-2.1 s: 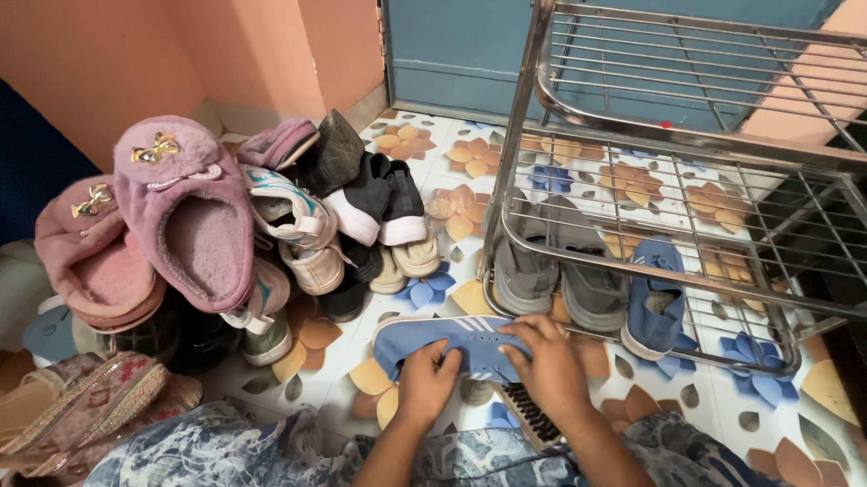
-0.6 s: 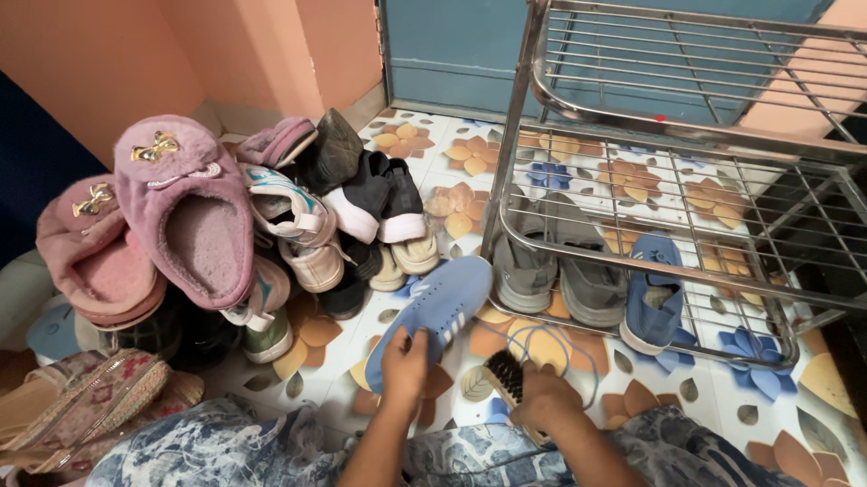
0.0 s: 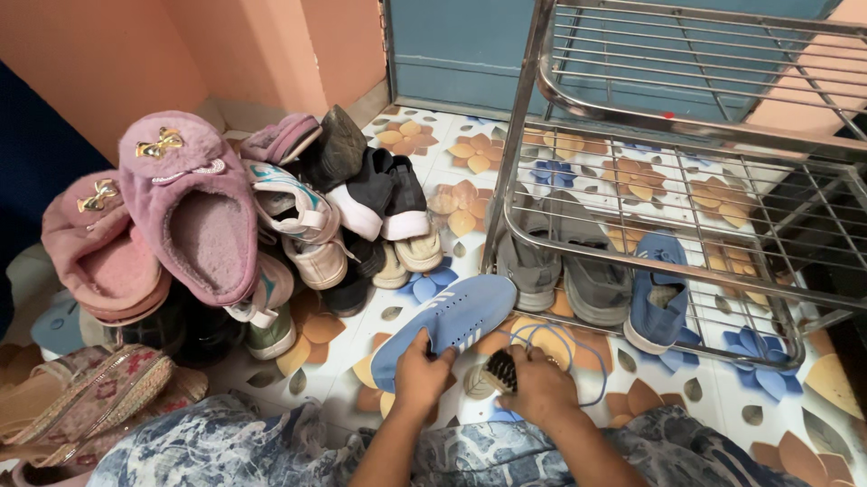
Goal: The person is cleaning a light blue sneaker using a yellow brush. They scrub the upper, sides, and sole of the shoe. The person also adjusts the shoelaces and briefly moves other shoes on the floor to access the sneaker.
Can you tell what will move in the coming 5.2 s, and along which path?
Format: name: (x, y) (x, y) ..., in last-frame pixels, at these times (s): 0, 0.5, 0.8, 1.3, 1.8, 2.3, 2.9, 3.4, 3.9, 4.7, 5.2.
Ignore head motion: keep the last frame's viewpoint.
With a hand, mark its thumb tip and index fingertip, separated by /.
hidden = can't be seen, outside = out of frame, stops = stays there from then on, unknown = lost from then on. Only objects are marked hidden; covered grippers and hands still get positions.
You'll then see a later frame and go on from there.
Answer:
light blue sneaker with white stripes: (444, 327) (447, 330) (456, 339) (456, 340) (461, 352) (462, 352) (464, 358) (458, 344) (466, 330) stops
yellow shoe brush: (507, 379) (518, 353) (536, 332) (549, 340) (517, 352) (522, 342) (533, 343) (521, 319) (533, 302) (536, 298) (491, 314)
left hand: (453, 350)/(438, 344) (457, 357)/(443, 346) (472, 364)/(467, 343) (470, 367)/(467, 350) (484, 378)/(482, 358) (492, 376)/(489, 353) (501, 373)/(498, 353) (485, 353)/(482, 336) (489, 353)/(488, 335) (487, 356)/(486, 339) (483, 351)/(481, 334)
right hand: (504, 403)/(514, 357) (527, 339)/(522, 332) (555, 305)/(529, 301) (529, 331)/(538, 320) (499, 350)/(537, 309) (515, 331)/(539, 308) (541, 314)/(547, 296) (511, 350)/(540, 287) (523, 321)/(545, 284) (529, 317)/(546, 290) (492, 342)/(499, 304)

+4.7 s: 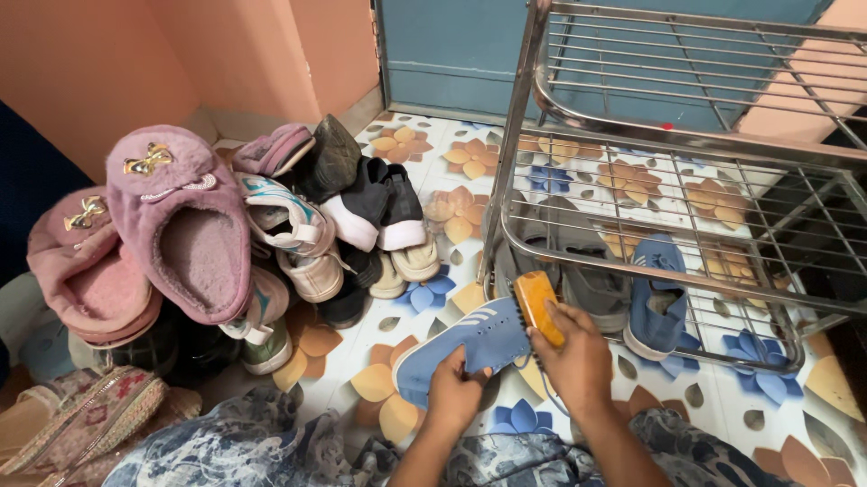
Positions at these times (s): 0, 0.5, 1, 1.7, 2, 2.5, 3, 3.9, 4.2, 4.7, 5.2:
light blue sneaker with white stripes: (467, 345) (468, 346) (471, 337) (476, 337) (471, 338) (468, 339) (473, 336) (472, 341) (485, 328) (472, 340) (457, 320)
yellow shoe brush: (539, 311) (494, 329) (525, 315) (542, 310) (522, 320) (507, 325) (536, 310) (543, 307) (471, 347) (533, 313) (491, 339)
left hand: (490, 370)/(490, 352) (486, 365)/(484, 347) (477, 360)/(475, 337) (478, 364)/(476, 340) (477, 363)/(473, 341) (476, 361)/(475, 341) (479, 363)/(477, 341) (481, 364)/(483, 349) (466, 372)/(472, 343) (478, 363)/(478, 343) (450, 340)/(453, 326)
right hand: (532, 331)/(550, 303) (495, 357)/(502, 318) (517, 344)/(535, 299) (532, 337)/(554, 296) (514, 349)/(534, 305) (502, 353)/(516, 311) (528, 337)/(545, 299) (537, 334)/(551, 298) (477, 376)/(482, 337) (529, 340)/(542, 306) (488, 370)/(501, 328)

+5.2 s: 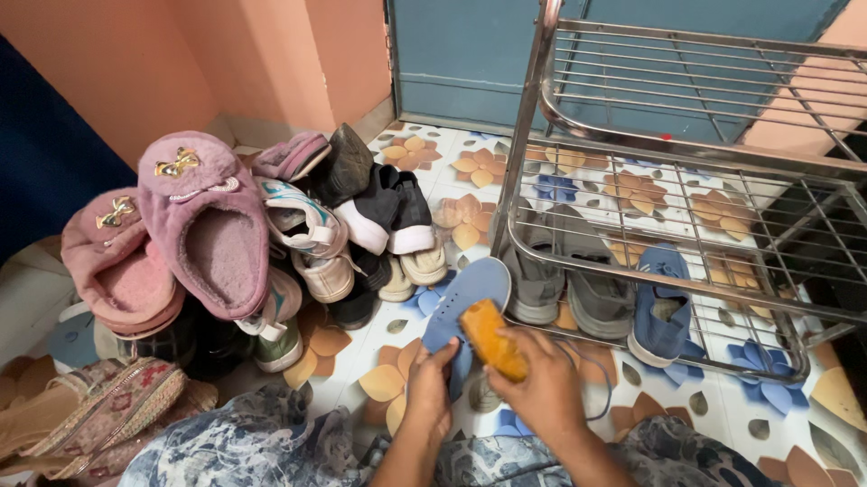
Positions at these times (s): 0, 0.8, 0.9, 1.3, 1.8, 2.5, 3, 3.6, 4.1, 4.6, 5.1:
light blue sneaker with white stripes: (461, 322) (479, 321) (471, 315) (484, 345) (492, 358) (480, 363) (473, 363) (480, 361) (465, 365) stops
yellow shoe brush: (493, 340) (519, 333) (492, 347) (512, 324) (537, 324) (527, 339) (507, 365) (543, 347) hidden hidden hidden
mauve fuzzy slipper with gold bow: (205, 223) (205, 223) (205, 223) (205, 223) (205, 223) (205, 223) (205, 223) (205, 223) (205, 223) (205, 223) (91, 243)
coral pink slipper with gold bow: (121, 260) (121, 260) (121, 260) (121, 260) (121, 260) (121, 260) (121, 260) (121, 260) (121, 260) (121, 260) (4, 295)
left hand: (454, 341)/(456, 328) (443, 332)/(459, 327) (437, 327)/(450, 323) (471, 344)/(483, 346) (480, 356)/(489, 357) (482, 360)/(487, 360) (483, 361)/(492, 368) (483, 360)/(477, 364) (432, 321)/(409, 312) (248, 352)/(202, 283) (105, 375)/(51, 330)
right hand: (490, 370)/(503, 329) (507, 365)/(535, 303) (485, 382)/(506, 317) (505, 355)/(523, 301) (532, 351)/(551, 310) (525, 367)/(535, 324) (500, 383)/(501, 344) (533, 378)/(560, 325) (490, 342)/(512, 286) (254, 329)/(272, 231) (169, 324)/(185, 229)

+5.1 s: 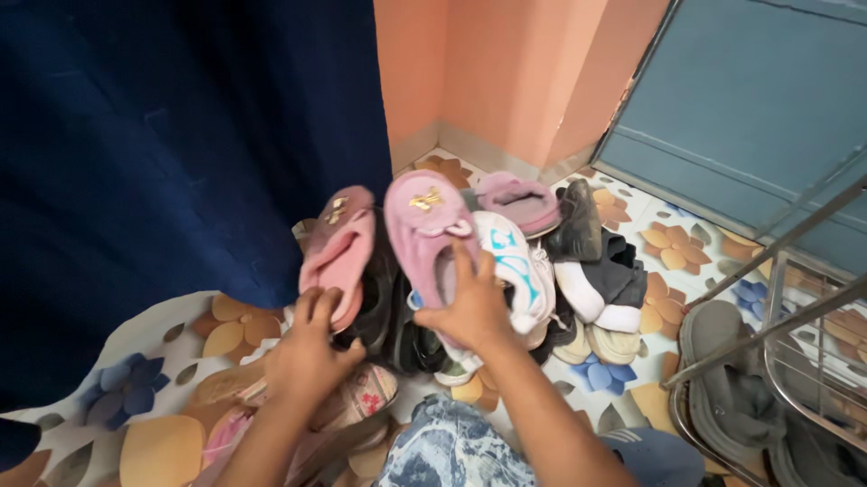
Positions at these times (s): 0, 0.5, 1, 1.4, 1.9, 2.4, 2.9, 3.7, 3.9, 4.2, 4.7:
mauve fuzzy slipper with gold bow: (433, 241) (250, 306) (261, 330) (314, 347) stops
coral pink slipper with gold bow: (337, 254) (229, 271) stops
white sneaker with teal accents: (512, 268) (375, 281) (386, 277) (404, 260) (420, 273) (353, 262) (354, 274) stops
white and teal sneaker with dirty sole: hidden hidden hidden (376, 315) (376, 315) (326, 314) (335, 337) stops
pale pinkish-white lace-up sneaker: (511, 296) (511, 296) (511, 296) (511, 296) (543, 268) (608, 272) (627, 277) (591, 271) (595, 266) (598, 268) (608, 273)
light blue fuzzy slipper: hidden (473, 244) (473, 244) (473, 244) (473, 244) (473, 244) (473, 244) (503, 241) (491, 259) (491, 259) (479, 217)
dark gray slip-on shoe: hidden hidden hidden hidden (506, 285) (506, 285) (506, 285) (460, 241) (418, 216) (433, 220) (434, 210)
black slip-on with white sole: (580, 280) (580, 280) (580, 280) (580, 280) (580, 280) (635, 212) (677, 223) (679, 211) stops
black slip-on with white sole: (620, 287) (620, 287) (620, 287) (620, 287) (620, 287) (697, 246) (704, 259) stops
dusty black lace-up shoe: (577, 221) (577, 221) (577, 221) (577, 221) (577, 221) (676, 213) (667, 204) stops
shoe with tan sole: hidden (456, 282) (456, 282) (458, 261) (461, 243) (418, 235) stops
coral pink slipper with gold bow: hidden (412, 232) (412, 232) (412, 232) (412, 232) (361, 218) (347, 218) stops
left hand: (361, 344)/(335, 288) (256, 367)/(232, 352) (421, 299)/(409, 248) (470, 294)/(468, 292) (475, 304)/(472, 280) (435, 288)/(421, 238) (428, 280)/(435, 247) (478, 309)/(472, 292) (447, 293)/(443, 275) (457, 298)/(449, 262) (475, 263)/(468, 232)
right hand: (421, 319)/(461, 239) (292, 401)/(279, 299) (314, 381)/(306, 320) (496, 308)/(494, 308) (547, 296)/(563, 278) (625, 291)/(646, 277) (640, 301)/(666, 292) (611, 299)/(626, 276) (612, 294)/(630, 275) (612, 295)/(633, 276) (617, 305)/(635, 292)

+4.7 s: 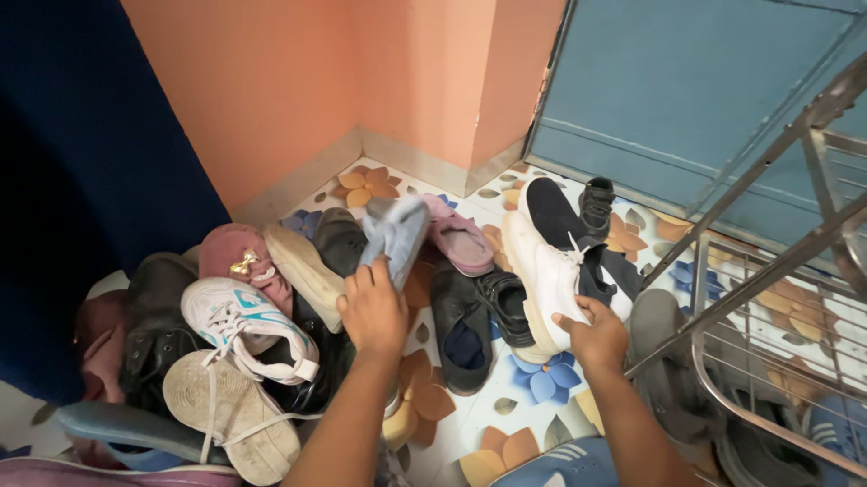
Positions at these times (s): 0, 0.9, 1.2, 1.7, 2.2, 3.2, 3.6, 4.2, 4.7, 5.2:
pale pinkish-white lace-up sneaker: (547, 281) (440, 289) (431, 293) (419, 301) (419, 312) (396, 337) stops
light blue fuzzy slipper: (396, 241) (359, 249) (370, 263) stops
black lace-up shoe: (505, 306) (505, 306) (505, 306) (523, 287) (489, 272) (445, 277) (443, 268) (439, 265) (444, 297) (444, 297)
black slip-on with white sole: (562, 230) (562, 230) (562, 230) (562, 230) (562, 230) (477, 262) (478, 272) stops
cream sneaker: (568, 342) (568, 342) (568, 342) (568, 342) (568, 342) (568, 342) (555, 281) (542, 282) (545, 296) (545, 296)
left hand: (395, 293)/(383, 260) (394, 295)/(373, 259) (454, 315)/(439, 285) (412, 308)/(416, 288) (404, 296)/(403, 278) (457, 320)/(459, 276) (453, 314)/(477, 282) (479, 321)/(496, 279) (505, 370)/(536, 332) (590, 478)/(575, 438)
right hand: (556, 318)/(574, 301) (457, 323)/(470, 302) (451, 333)/(450, 323) (535, 310)/(544, 307) (498, 320)/(504, 306) (507, 314)/(524, 297) (568, 295)/(588, 290) (533, 309)/(547, 306) (572, 363)/(572, 337) outside

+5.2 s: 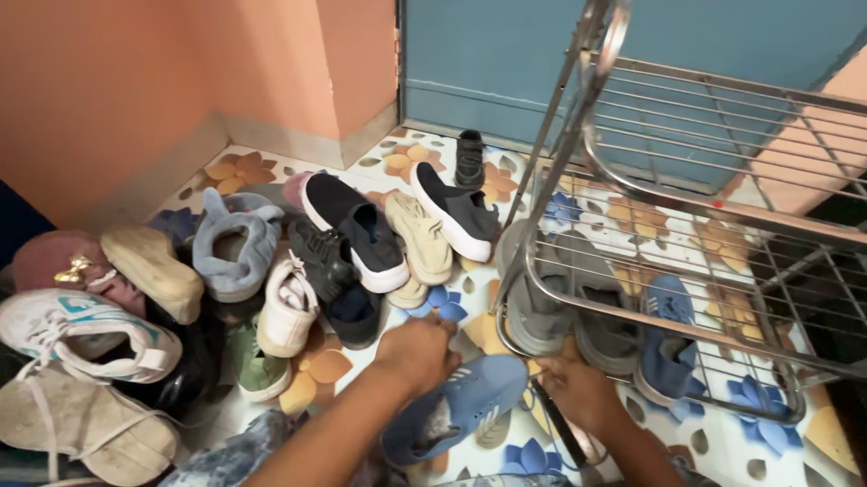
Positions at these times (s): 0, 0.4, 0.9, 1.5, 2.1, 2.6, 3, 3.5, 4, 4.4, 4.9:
light blue sneaker with white stripes: (458, 406) (473, 391) (463, 382) (452, 374) (467, 372) (457, 373) (449, 365) (468, 360) (477, 345) (463, 327) (466, 338)
yellow shoe brush: (558, 422) (566, 406) (549, 388) (543, 370) (540, 369) (523, 373) (529, 361) (522, 358) (567, 329) (533, 348) (551, 331)
left hand: (457, 363)/(448, 335) (492, 403)/(458, 413) (465, 364)/(457, 380) (467, 374)/(454, 371) (485, 370)/(488, 368) (488, 368)/(478, 361) (475, 366)/(471, 360) (486, 362)/(486, 362) (476, 347)/(486, 355) (463, 388)/(474, 374) (502, 388)/(485, 372)
right hand: (547, 381)/(540, 365) (559, 426)/(585, 400) (547, 382)/(536, 367) (535, 364)/(539, 346) (534, 380)/(556, 342) (521, 378)/(524, 328) (528, 368)/(536, 323) (515, 368)/(525, 327) (554, 338)/(575, 303) (527, 352)/(542, 319) (540, 346)/(559, 310)

